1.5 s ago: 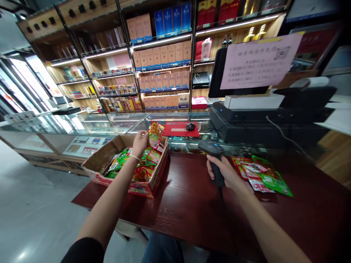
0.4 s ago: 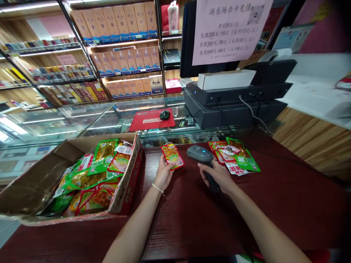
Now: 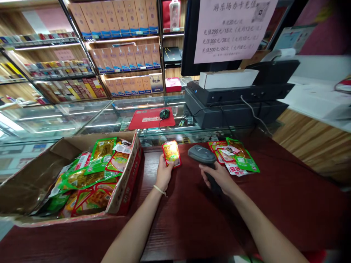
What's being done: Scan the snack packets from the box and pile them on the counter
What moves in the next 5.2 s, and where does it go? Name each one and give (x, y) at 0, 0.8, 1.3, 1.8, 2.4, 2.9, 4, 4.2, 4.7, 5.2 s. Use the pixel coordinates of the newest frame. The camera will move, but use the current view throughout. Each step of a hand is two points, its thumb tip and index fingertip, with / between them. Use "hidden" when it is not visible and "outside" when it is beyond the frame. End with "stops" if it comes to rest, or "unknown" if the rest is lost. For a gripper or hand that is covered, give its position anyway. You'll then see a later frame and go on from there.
dark gray barcode scanner: (207, 164) (299, 154) (325, 158) (273, 149) (162, 160) (133, 160) (210, 151) (219, 150) (207, 158) (205, 161)
red snack packet: (171, 153) (216, 147) (242, 159) stops
green snack packet: (103, 150) (103, 150) (103, 150) (103, 150) (103, 150) (103, 150) (170, 144) (182, 150) (173, 153) (173, 153)
left hand: (174, 162)/(169, 154) (214, 154)/(216, 149) (241, 151)/(243, 150) (204, 144)/(203, 141) (77, 151)/(80, 144) (102, 158)/(92, 165) (159, 151)/(159, 151) (172, 156)/(172, 155) (165, 157)/(165, 157) (166, 157)/(165, 157)
right hand: (199, 164)/(203, 166) (296, 146)/(291, 154) (326, 150)/(314, 158) (269, 141)/(263, 149) (152, 159)/(158, 164) (121, 160)/(132, 166) (202, 147)/(205, 159) (211, 147)/(213, 158) (199, 159)/(202, 156) (197, 162)/(200, 162)

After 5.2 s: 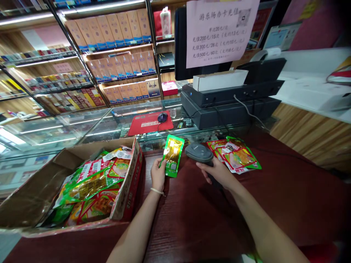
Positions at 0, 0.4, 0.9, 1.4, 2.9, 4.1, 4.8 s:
dark gray barcode scanner: (204, 161) (218, 153) (309, 146) (324, 151) (162, 160) (212, 157) (203, 162)
green snack packet: (173, 156) (173, 154) (231, 145) (251, 157) (248, 159) stops
red snack packet: (118, 169) (118, 169) (118, 169) (118, 169) (116, 172) (173, 152) (172, 153)
left hand: (166, 160)/(166, 160) (169, 160)/(168, 159) (222, 151)/(224, 150) (239, 156)/(242, 155) (115, 168)/(112, 167) (173, 157)/(171, 155) (172, 158)/(171, 155)
right hand: (196, 163)/(200, 162) (212, 151)/(214, 152) (306, 138)/(298, 148) (321, 141)/(311, 150) (153, 163)/(162, 168) (204, 155)/(208, 160) (195, 164)/(199, 163)

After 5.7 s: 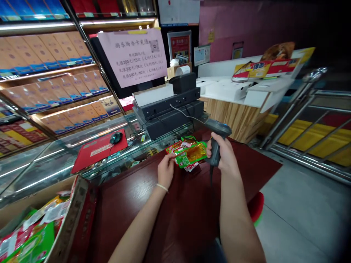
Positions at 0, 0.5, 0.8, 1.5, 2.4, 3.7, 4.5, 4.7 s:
dark gray barcode scanner: (217, 140) (216, 139) (204, 141) (104, 190) (80, 202) (157, 164) (153, 172) (155, 171)
red snack packet: (175, 150) (193, 155) (191, 161) stops
green snack packet: (32, 247) (32, 247) (32, 247) (32, 247) (38, 233) (137, 182) (144, 189) (142, 178)
left hand: (174, 160)/(176, 157) (182, 154)/(184, 152) (168, 156)/(168, 153) outside outside (116, 182)/(117, 181) (135, 217)/(129, 201) (130, 205)/(129, 195)
right hand: (211, 133)/(213, 141) (211, 133)/(212, 141) (198, 137)/(200, 145) (93, 195)/(104, 200) (66, 208)/(75, 208) (150, 164)/(152, 166) (146, 172)/(147, 173) (147, 171)/(149, 172)

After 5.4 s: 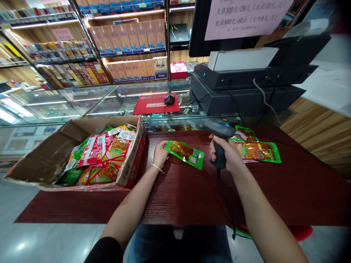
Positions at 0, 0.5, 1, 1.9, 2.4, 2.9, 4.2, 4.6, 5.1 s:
dark gray barcode scanner: (219, 140) (222, 138) (230, 137) (200, 150) (200, 150) (232, 139) (229, 137) (166, 143) (154, 149)
green snack packet: (185, 153) (185, 156) (182, 155) (173, 134) (172, 134) (182, 130) (240, 137) stops
left hand: (174, 148)/(172, 142) (171, 150)/(174, 146) (172, 145)/(171, 146) (163, 139)/(165, 140) (163, 139)/(166, 138) (173, 135)/(175, 134) (156, 120)/(157, 114) (101, 153)/(106, 149) (107, 157)/(104, 161)
right hand: (213, 137)/(211, 138) (217, 136)/(214, 137) (225, 133)/(222, 136) (193, 154)/(195, 154) (193, 154)/(198, 156) (225, 137)/(225, 144) (219, 133)/(218, 143) (156, 140)/(162, 152) (145, 148)/(151, 155)

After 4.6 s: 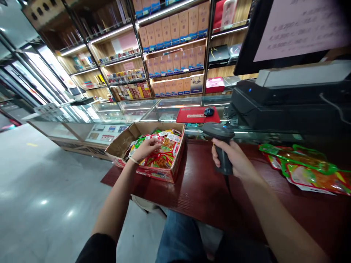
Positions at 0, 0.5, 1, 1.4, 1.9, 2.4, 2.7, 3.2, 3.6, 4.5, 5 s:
dark gray barcode scanner: (221, 143) (208, 147) (222, 146) (261, 146) (249, 161) (255, 160) (303, 156) outside outside (216, 136) (208, 145)
red snack packet: (162, 160) (159, 160) (163, 135) (217, 140) (215, 152) (216, 153) (233, 158) (318, 162) (314, 159) stops
left hand: (163, 145)/(163, 144) (164, 150)/(160, 153) (156, 129)/(158, 130) (208, 133)/(206, 134) (211, 145)/(209, 147) (212, 146)/(210, 148) (230, 149)/(227, 148) (306, 160)/(294, 154) (298, 158)/(295, 151) (166, 134)/(167, 133) (170, 159)/(168, 156)
right hand: (213, 140)/(216, 150) (201, 145)/(204, 152) (215, 144)/(219, 156) (251, 143)/(255, 156) (243, 160)/(243, 158) (249, 159)/(249, 160) (295, 150)/(293, 159) outside outside (208, 138)/(208, 139) (200, 148)/(200, 150)

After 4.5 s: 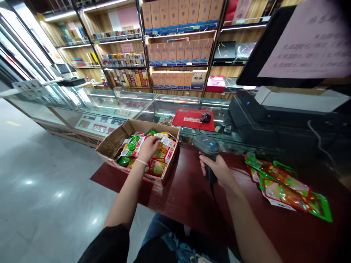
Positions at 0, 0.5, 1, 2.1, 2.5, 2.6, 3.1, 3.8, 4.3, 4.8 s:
dark gray barcode scanner: (208, 153) (200, 160) (199, 157) (206, 153) (227, 148) (247, 148) outside (298, 180) (216, 148) (201, 144)
red snack packet: (161, 150) (161, 150) (159, 144) (172, 127) (177, 131) (184, 134) (261, 171) (256, 181) stops
left hand: (161, 141)/(162, 140) (162, 167)/(160, 163) (152, 138)/(149, 140) (171, 128)/(169, 125) (175, 130)/(174, 127) (184, 132)/(182, 129) (255, 164)/(256, 163) (235, 146)/(237, 144) (164, 134)/(162, 135) (164, 147)/(160, 143)
right hand: (200, 155)/(200, 154) (192, 163)/(192, 163) (191, 159)/(191, 159) (199, 156)/(203, 158) (219, 150)/(223, 152) (239, 150)/(242, 154) (349, 199)/(347, 210) (284, 175)/(285, 183) (207, 147)/(212, 155) (194, 145)/(198, 153)

